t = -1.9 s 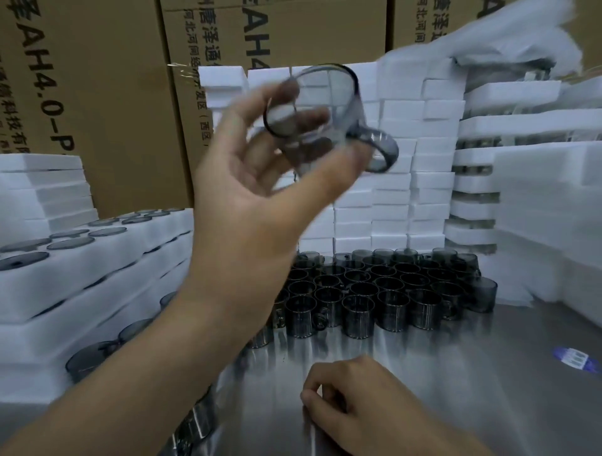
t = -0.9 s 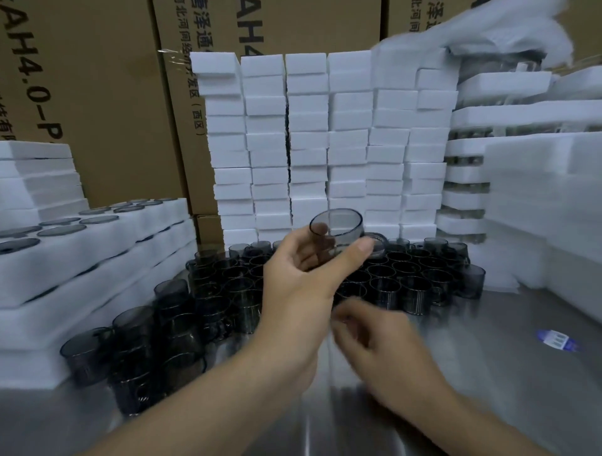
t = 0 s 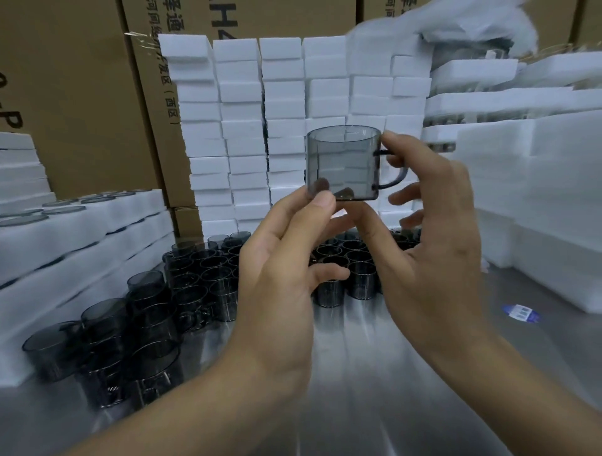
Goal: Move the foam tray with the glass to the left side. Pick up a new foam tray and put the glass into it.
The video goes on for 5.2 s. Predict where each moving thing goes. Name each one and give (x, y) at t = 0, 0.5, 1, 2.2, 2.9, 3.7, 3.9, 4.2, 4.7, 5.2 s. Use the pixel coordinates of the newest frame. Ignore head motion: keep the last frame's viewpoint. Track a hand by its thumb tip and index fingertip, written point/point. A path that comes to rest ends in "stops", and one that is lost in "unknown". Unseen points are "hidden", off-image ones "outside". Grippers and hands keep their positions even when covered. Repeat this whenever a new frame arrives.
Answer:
smoky glass cup with handle: (343, 164) (348, 169) (342, 177) (350, 332) (347, 321) (283, 224) (289, 164) (294, 17) (292, 95) (275, 99)
white six-pocket foam tray: hidden hidden hidden hidden hidden (381, 380) (370, 382) (369, 341) stops
left hand: (324, 202)/(338, 183) (317, 212)/(357, 203) (347, 204)/(325, 196) (374, 359)/(344, 320) (371, 341)/(341, 315) (310, 237)/(279, 225) (319, 188)/(283, 157) (315, 64)/outside (300, 154)/(281, 84) (270, 50)/(278, 115)
right hand: (357, 206)/(390, 139) (353, 207)/(391, 135) (351, 211)/(381, 142) (389, 252)/(381, 234) (537, 108)/(566, 89) (348, 341)/(330, 312) (310, 316)/(310, 305) (305, 86)/outside (306, 134)/(284, 66) (295, 112)/(289, 76)

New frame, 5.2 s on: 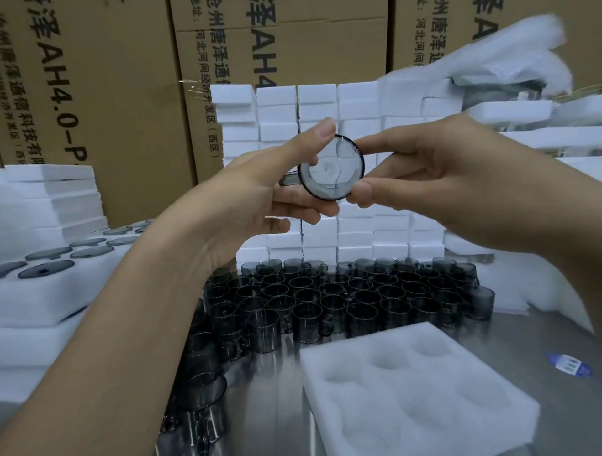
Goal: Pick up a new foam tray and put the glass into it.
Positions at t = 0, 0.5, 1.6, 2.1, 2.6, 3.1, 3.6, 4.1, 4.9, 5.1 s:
smoky glass cup with handle: (331, 167) (340, 143) (344, 189) (367, 217) (422, 297) (397, 337) (414, 322) (410, 343) (411, 355) (411, 359)
white six-pocket foam tray: (416, 393) (416, 393) (416, 393) (416, 393) (428, 418) (382, 419) (382, 413) (385, 426) (387, 419) (387, 419)
left hand: (333, 133)/(328, 172) (369, 168)/(314, 128) (351, 214)/(346, 163) (380, 248)/(359, 203) (409, 383)/(387, 320) (328, 329)/(365, 333) (353, 360)/(363, 343) (352, 365)/(367, 350) (351, 364)/(365, 357) (352, 365)/(366, 356)
right hand: (356, 189)/(342, 145) (350, 174)/(360, 130) (366, 199)/(367, 175) (384, 223)/(380, 213) (417, 303)/(424, 284) (395, 351)/(386, 302) (397, 330)/(415, 299) (392, 354)/(423, 327) (396, 338)/(405, 344) (398, 338)/(403, 339)

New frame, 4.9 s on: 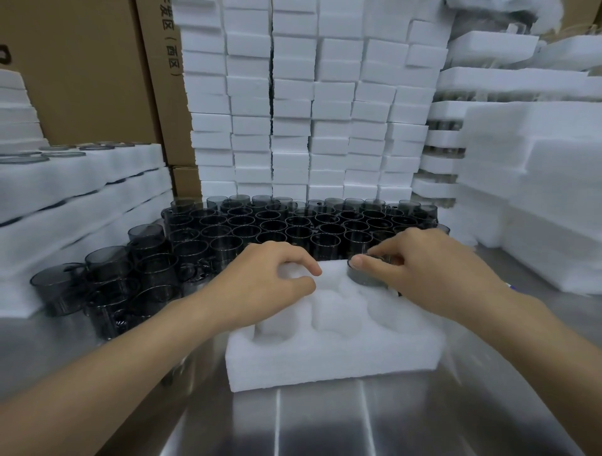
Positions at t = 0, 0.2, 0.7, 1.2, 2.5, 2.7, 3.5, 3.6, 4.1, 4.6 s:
smoky glass cup with handle: (158, 301) (158, 301) (158, 301) (158, 301) (259, 62) (251, 53) (265, 88) (251, 96) (308, 218) (304, 238)
left hand: (309, 279)/(323, 273) (309, 280)/(323, 272) (311, 278)/(324, 269) (224, 238)/(228, 243) (281, 111)/(268, 46) (273, 102)/(253, 32) (271, 75)/(286, 117) (280, 92)/(275, 106) (337, 213)/(320, 213) (303, 271)/(293, 220)
right hand: (353, 254)/(361, 264) (355, 254)/(360, 259) (354, 269)/(372, 270) (371, 251)/(387, 288) (372, 250)/(375, 284) (372, 251)/(379, 285) (371, 253)/(373, 266) (372, 249)/(372, 246) (335, 243)/(343, 198) (331, 270)/(329, 208)

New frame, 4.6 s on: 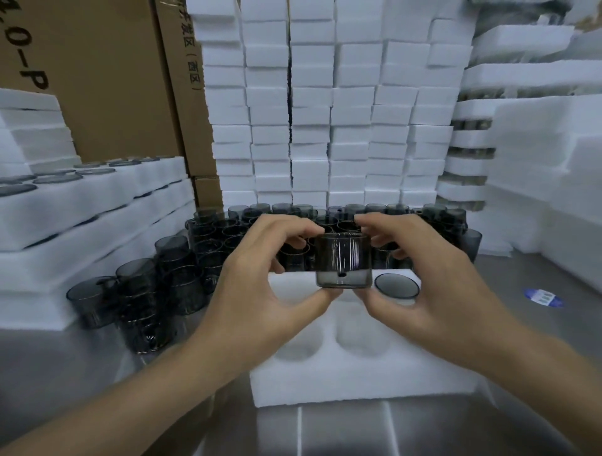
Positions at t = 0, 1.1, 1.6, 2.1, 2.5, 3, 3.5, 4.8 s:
smoky glass cup with handle: (343, 260) (396, 267) (423, 317) (423, 321) (431, 334) (426, 338) (420, 339) (421, 337)
smoky glass cup with handle: (145, 326) (145, 326) (145, 326) (145, 326) (145, 326) (145, 326) hidden (200, 302)
left hand: (331, 285)/(320, 233) (345, 310)/(348, 256) (340, 316)/(338, 298) (340, 317)/(340, 300) (341, 316)/(340, 300) (342, 316)/(340, 301) (291, 263)/(288, 264) (201, 317)/(235, 277)
right hand: (360, 283)/(357, 219) (399, 256)/(376, 243) (393, 321)/(432, 289) (394, 339)/(419, 304) (409, 336)/(414, 302) (411, 350)/(400, 302) (406, 344)/(405, 309) (407, 344)/(405, 307)

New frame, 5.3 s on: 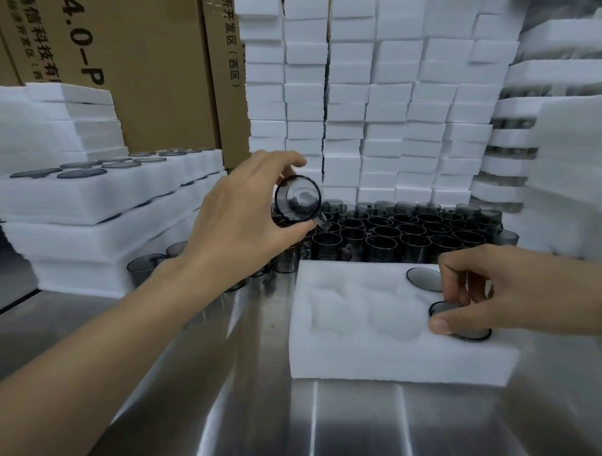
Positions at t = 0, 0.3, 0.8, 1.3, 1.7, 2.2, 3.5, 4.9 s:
smoky glass cup with handle: (296, 199) (315, 179) (340, 195) (394, 187) (399, 198) (419, 180) (409, 230) (379, 265)
left hand: (316, 219)/(304, 166) (317, 203)/(307, 153) (343, 193)/(325, 164) (379, 226)/(348, 146) (379, 231)/(367, 156) (381, 229)/(361, 141) (384, 262)/(381, 187) (343, 285)/(360, 227)
right hand: (441, 325)/(442, 298) (437, 327)/(444, 301) (401, 268)/(406, 259) (439, 200)/(424, 219) (428, 227)/(444, 154) (424, 215)/(446, 169) (385, 260)/(379, 217) (395, 277)/(403, 260)

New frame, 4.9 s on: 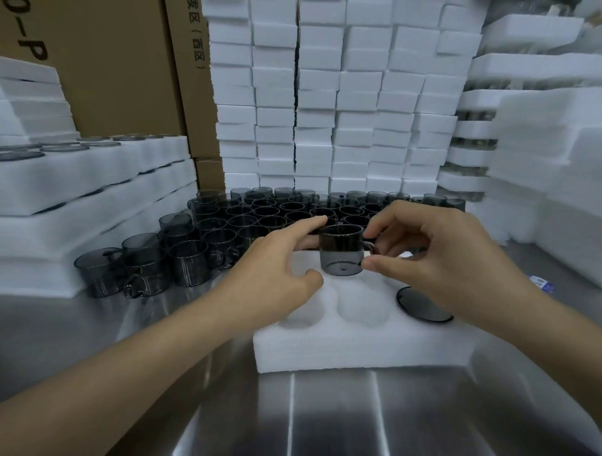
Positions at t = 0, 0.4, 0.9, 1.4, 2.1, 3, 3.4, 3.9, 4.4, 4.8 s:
white six-pocket foam tray: (365, 310) (365, 310) (365, 310) (365, 310) (376, 295) stops
smoky glass cup with handle: (341, 249) (346, 255) (351, 266) (349, 257) stops
smoky glass cup with handle: hidden hidden hidden hidden (240, 251) (267, 136) (280, 149) (278, 147) (345, 214) (361, 191)
left hand: (313, 274)/(330, 215) (313, 275)/(335, 221) (314, 271)/(338, 237) (317, 274)/(336, 248) (258, 249)/(259, 239) (274, 178)/(235, 128) (259, 147)/(271, 165) (257, 144)/(294, 176) (331, 204)/(322, 174) (341, 232)/(329, 154)
right hand: (364, 264)/(371, 247) (364, 285)/(375, 270) (367, 278)/(382, 291) (364, 277)/(386, 293) (371, 278)/(387, 279) (372, 278)/(389, 283) (372, 279)/(387, 280) (372, 279)/(384, 279) (345, 257)/(376, 155) (372, 232)/(396, 158)

